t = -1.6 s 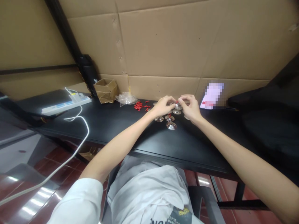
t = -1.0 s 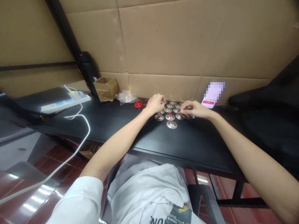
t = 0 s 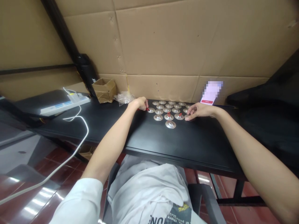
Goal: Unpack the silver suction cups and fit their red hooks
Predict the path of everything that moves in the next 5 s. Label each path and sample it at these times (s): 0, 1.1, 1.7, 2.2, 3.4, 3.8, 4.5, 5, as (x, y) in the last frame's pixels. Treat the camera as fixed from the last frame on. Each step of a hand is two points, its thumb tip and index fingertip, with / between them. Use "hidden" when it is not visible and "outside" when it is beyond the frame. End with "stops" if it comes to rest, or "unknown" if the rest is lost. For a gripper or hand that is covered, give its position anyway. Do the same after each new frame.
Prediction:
silver suction cup: (189, 117) (180, 106) (175, 103) (174, 103) (171, 98) stops
small red hook: (148, 109) (166, 101) (171, 101) (170, 100) (167, 98) (167, 99) hidden hidden
left hand: (143, 111)/(147, 109) (167, 102)/(170, 101) (173, 102)/(176, 101) (172, 103)/(173, 101) (170, 100)/(170, 100) (172, 100)/(172, 100) (175, 98)/(174, 99) (174, 97)/(174, 98)
right hand: (186, 120)/(189, 116) (176, 106)/(181, 104) (173, 97)/(173, 103) (172, 97)/(172, 103) (174, 97)/(172, 97) (172, 99)/(171, 96) (173, 100)/(173, 95) (173, 102)/(173, 95)

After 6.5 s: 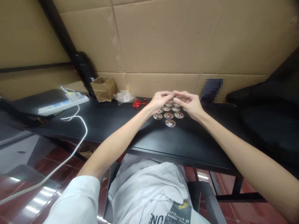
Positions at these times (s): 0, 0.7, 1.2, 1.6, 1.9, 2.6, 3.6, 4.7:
silver suction cup: (174, 96) (168, 87) (172, 88) (173, 91) (174, 93) (175, 96) (177, 96) (187, 111)
small red hook: hidden hidden hidden hidden hidden hidden (178, 94) (188, 108)
left hand: (176, 95)/(175, 96) (166, 86)/(167, 85) (169, 89)/(168, 89) (173, 90)/(172, 91) (177, 92)/(175, 94) (176, 95)/(174, 96) (177, 90)/(177, 95) (168, 89)/(169, 96)
right hand: (174, 102)/(173, 93) (194, 93)/(194, 95) (204, 96)/(203, 97) (193, 88)/(191, 89) (177, 93)/(176, 92) (177, 93)/(177, 96) (181, 89)/(181, 92) (184, 110)/(187, 107)

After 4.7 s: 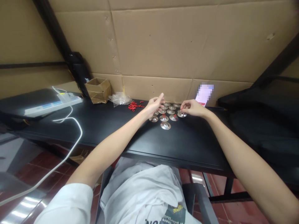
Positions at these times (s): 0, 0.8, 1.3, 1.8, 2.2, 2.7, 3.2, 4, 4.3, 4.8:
silver suction cup: (165, 126) (165, 125) (168, 126) (166, 124) (166, 112) (170, 104) (168, 103) stops
small red hook: hidden hidden (143, 107) (148, 101) (154, 102) (165, 101) (166, 101) hidden hidden hidden
left hand: (164, 93)/(165, 99) (141, 105)/(142, 104) (141, 108)/(142, 107) (146, 102)/(149, 101) (155, 102)/(156, 102) (168, 102)/(168, 103) (166, 100)/(165, 102) (167, 98)/(166, 101) (169, 97)/(165, 103) (172, 97)/(168, 102)
right hand: (179, 113)/(182, 110) (164, 131)/(161, 125) (166, 132)/(167, 124) (166, 132)/(167, 122) (164, 117)/(163, 109) (168, 99)/(171, 104) (168, 99)/(169, 101) (166, 102)/(168, 97) (165, 106)/(167, 98) (170, 99)/(170, 97)

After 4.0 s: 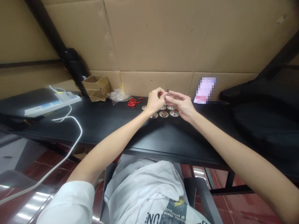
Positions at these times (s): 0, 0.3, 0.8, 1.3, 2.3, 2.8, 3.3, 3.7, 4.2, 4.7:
silver suction cup: (167, 96) (166, 96) (167, 96) (171, 97) (166, 122) hidden hidden hidden hidden hidden
silver suction cup: (154, 115) (154, 115) (154, 115) (154, 115) (154, 115) (155, 120) (157, 124) (157, 124) (158, 124) (157, 127)
small red hook: hidden hidden hidden (172, 94) (167, 119) hidden hidden hidden hidden hidden
left hand: (167, 93)/(165, 97) (169, 93)/(165, 99) (172, 92)/(168, 97) (172, 88)/(172, 96) (139, 106)/(142, 103) (139, 106)/(140, 100) (140, 104)/(142, 103) (141, 101)/(144, 98) stops
right hand: (166, 98)/(168, 92) (165, 102)/(166, 93) (169, 94)/(169, 92) (170, 92)/(170, 96) (163, 118)/(164, 118) (153, 124)/(153, 120) (153, 127)/(154, 122) (156, 128)/(158, 121) (157, 129)/(158, 119) (157, 133)/(157, 123)

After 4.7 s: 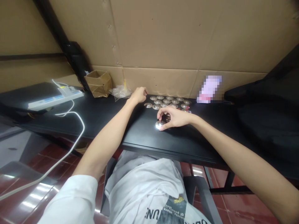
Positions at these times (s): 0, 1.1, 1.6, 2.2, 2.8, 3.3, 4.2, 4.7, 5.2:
silver suction cup: (160, 125) (164, 112) (170, 97) (172, 95) (171, 94) (170, 93) (171, 93) (171, 95) (165, 103)
small red hook: hidden (153, 95) (165, 95) (169, 95) (168, 93) (167, 91) (169, 93) (168, 96) (167, 99)
left hand: (142, 98)/(148, 95) (155, 97)/(152, 94) (167, 96)/(166, 94) (168, 96)/(170, 96) (169, 95)/(168, 95) (169, 93)/(169, 94) (170, 93)/(171, 93) (171, 94)/(172, 85) (160, 87)/(162, 80)
right hand: (160, 131)/(159, 120) (159, 114)/(160, 113) (171, 92)/(171, 98) (172, 90)/(171, 95) (172, 91)/(170, 94) (171, 92)/(170, 91) (170, 92)/(171, 92) (173, 93)/(174, 93) (169, 97)/(168, 99)

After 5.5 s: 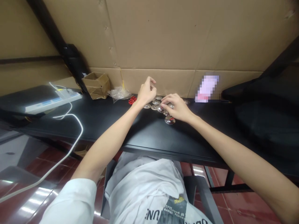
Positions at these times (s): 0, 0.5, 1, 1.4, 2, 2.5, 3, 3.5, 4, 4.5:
silver suction cup: (161, 109) (157, 115) stops
silver suction cup: hidden hidden (182, 106) (183, 106) (180, 100) (175, 99) (173, 99) (170, 97) stops
small red hook: (162, 105) (158, 113) stops
small red hook: hidden hidden hidden (147, 95) (158, 97) (170, 98) (170, 99) (167, 96) (166, 96) hidden
left hand: (154, 89)/(157, 82) (140, 102)/(143, 97) (143, 101)/(145, 100) (142, 99)/(147, 96) (158, 97)/(160, 97) (171, 98)/(170, 98) (169, 101)/(170, 100) (168, 99)/(168, 99) (168, 98)/(168, 98) (170, 94)/(170, 96)
right hand: (162, 104)/(161, 107) (163, 105)/(162, 106) (181, 108)/(182, 106) (179, 110)/(182, 105) (179, 101)/(180, 101) (175, 94)/(178, 99) (170, 92)/(175, 96) (169, 93)/(173, 96) (168, 97)/(171, 94) (170, 93)/(172, 93)

